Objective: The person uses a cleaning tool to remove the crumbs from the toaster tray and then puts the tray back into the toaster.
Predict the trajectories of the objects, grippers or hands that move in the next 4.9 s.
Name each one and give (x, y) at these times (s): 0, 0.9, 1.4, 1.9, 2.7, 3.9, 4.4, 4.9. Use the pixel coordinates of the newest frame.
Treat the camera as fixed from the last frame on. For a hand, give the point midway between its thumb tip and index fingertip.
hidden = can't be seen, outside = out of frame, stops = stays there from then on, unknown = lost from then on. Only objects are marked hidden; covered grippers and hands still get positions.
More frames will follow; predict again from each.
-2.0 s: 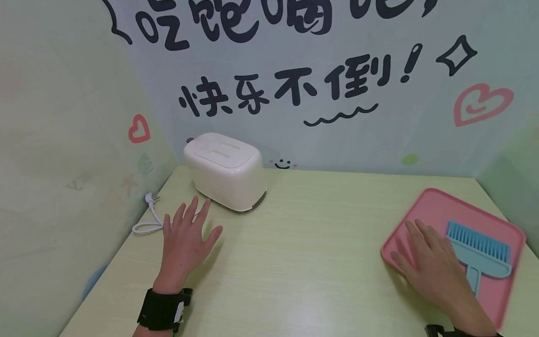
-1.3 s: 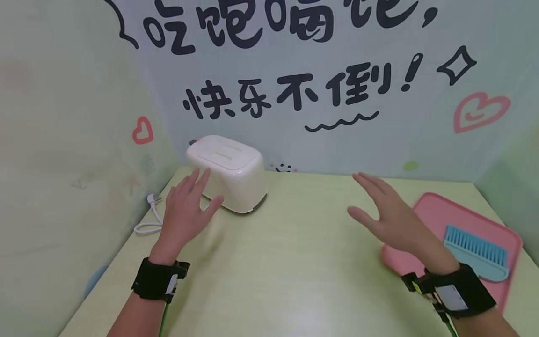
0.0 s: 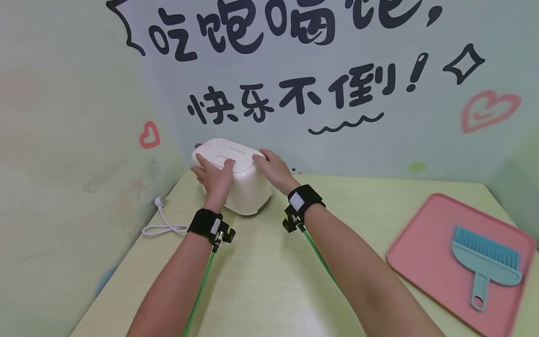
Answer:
white toaster: (236, 177) (241, 183) (246, 185) (256, 188) (277, 193) (297, 202) stops
left hand: (210, 157) (215, 161) (222, 161) (234, 162) (256, 165) (279, 171) stops
right hand: (255, 153) (251, 158) (258, 160) (270, 165) (291, 173) (312, 188) (314, 186) (315, 184)

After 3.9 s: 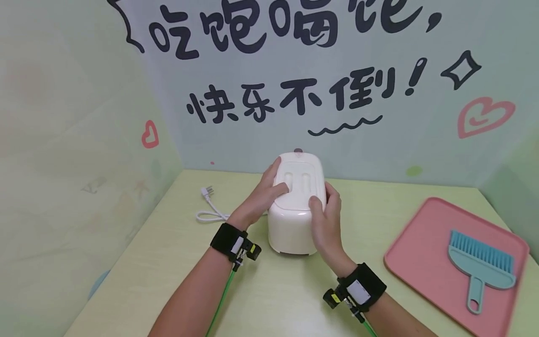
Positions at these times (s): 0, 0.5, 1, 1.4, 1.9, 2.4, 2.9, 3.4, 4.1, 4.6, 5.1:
left hand: (279, 171) (281, 169) (282, 168) (282, 168) (290, 186) (292, 190) stops
right hand: (312, 188) (314, 186) (315, 185) (315, 185) (318, 207) (315, 232) (314, 236) (309, 238) (306, 237) stops

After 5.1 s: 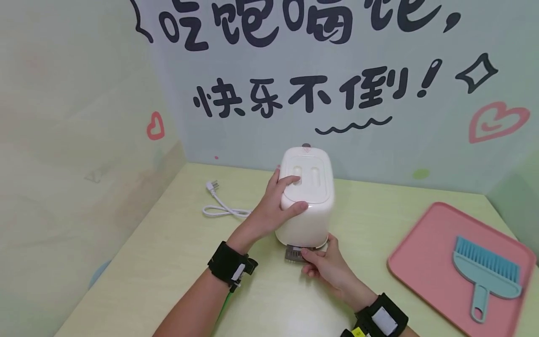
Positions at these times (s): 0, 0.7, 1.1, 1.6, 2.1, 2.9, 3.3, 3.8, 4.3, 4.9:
metal crumb tray with gray handle: (296, 253) (298, 256) (298, 256) (299, 258) (298, 259) (296, 268) (297, 271) (298, 273) (299, 275) (299, 278)
right hand: (307, 239) (298, 254) (298, 253) (297, 256) (296, 263) (296, 280) (296, 284) (297, 287) (298, 289) (298, 294)

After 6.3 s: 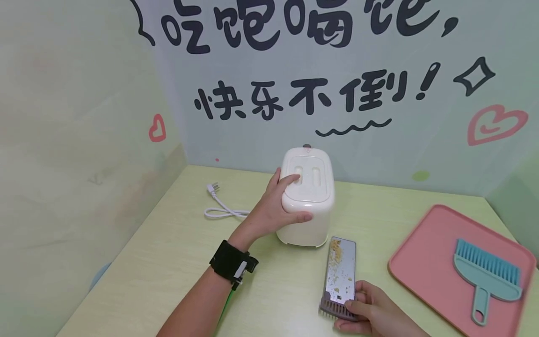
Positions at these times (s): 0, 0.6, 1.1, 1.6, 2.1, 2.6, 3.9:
metal crumb tray with gray handle: (340, 274) (354, 233) (357, 221) (362, 217) (359, 217) (357, 218) (362, 222)
pink plastic tray: (461, 273) (461, 273) (461, 273) (461, 273) (461, 273) (461, 273) (446, 267)
right hand: (337, 292) (345, 248) (347, 233) (351, 229) (348, 228) (348, 232) (382, 252)

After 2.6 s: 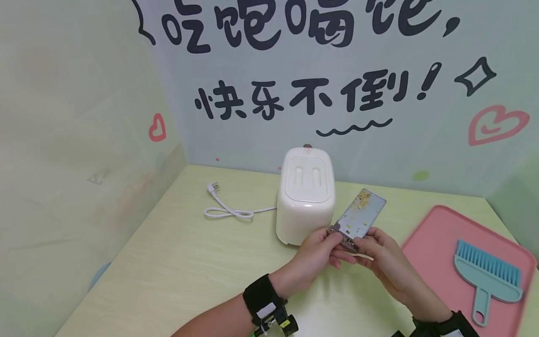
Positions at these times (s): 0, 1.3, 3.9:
pink plastic tray: (461, 273) (446, 267) (404, 267)
blue hand brush: (487, 276) (487, 276) (419, 234)
right hand: (349, 232) (382, 251) (433, 239)

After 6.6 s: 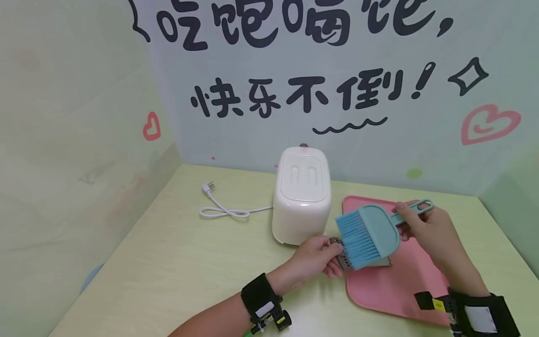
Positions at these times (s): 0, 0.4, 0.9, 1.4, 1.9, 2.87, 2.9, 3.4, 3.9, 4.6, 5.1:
metal crumb tray with gray handle: (346, 259) (364, 263) (363, 260) (364, 262) (362, 259) (361, 248) (361, 248) (359, 245) stops
blue hand brush: (377, 232) (375, 227) (383, 223) (381, 229) (373, 225) (379, 214) (382, 215) (392, 208) (399, 214) (393, 214) (400, 210)
right hand: (389, 207) (390, 205) (395, 203) (391, 209) (387, 202) (390, 198) (392, 199) (405, 193) (408, 199) (405, 199) (415, 196)

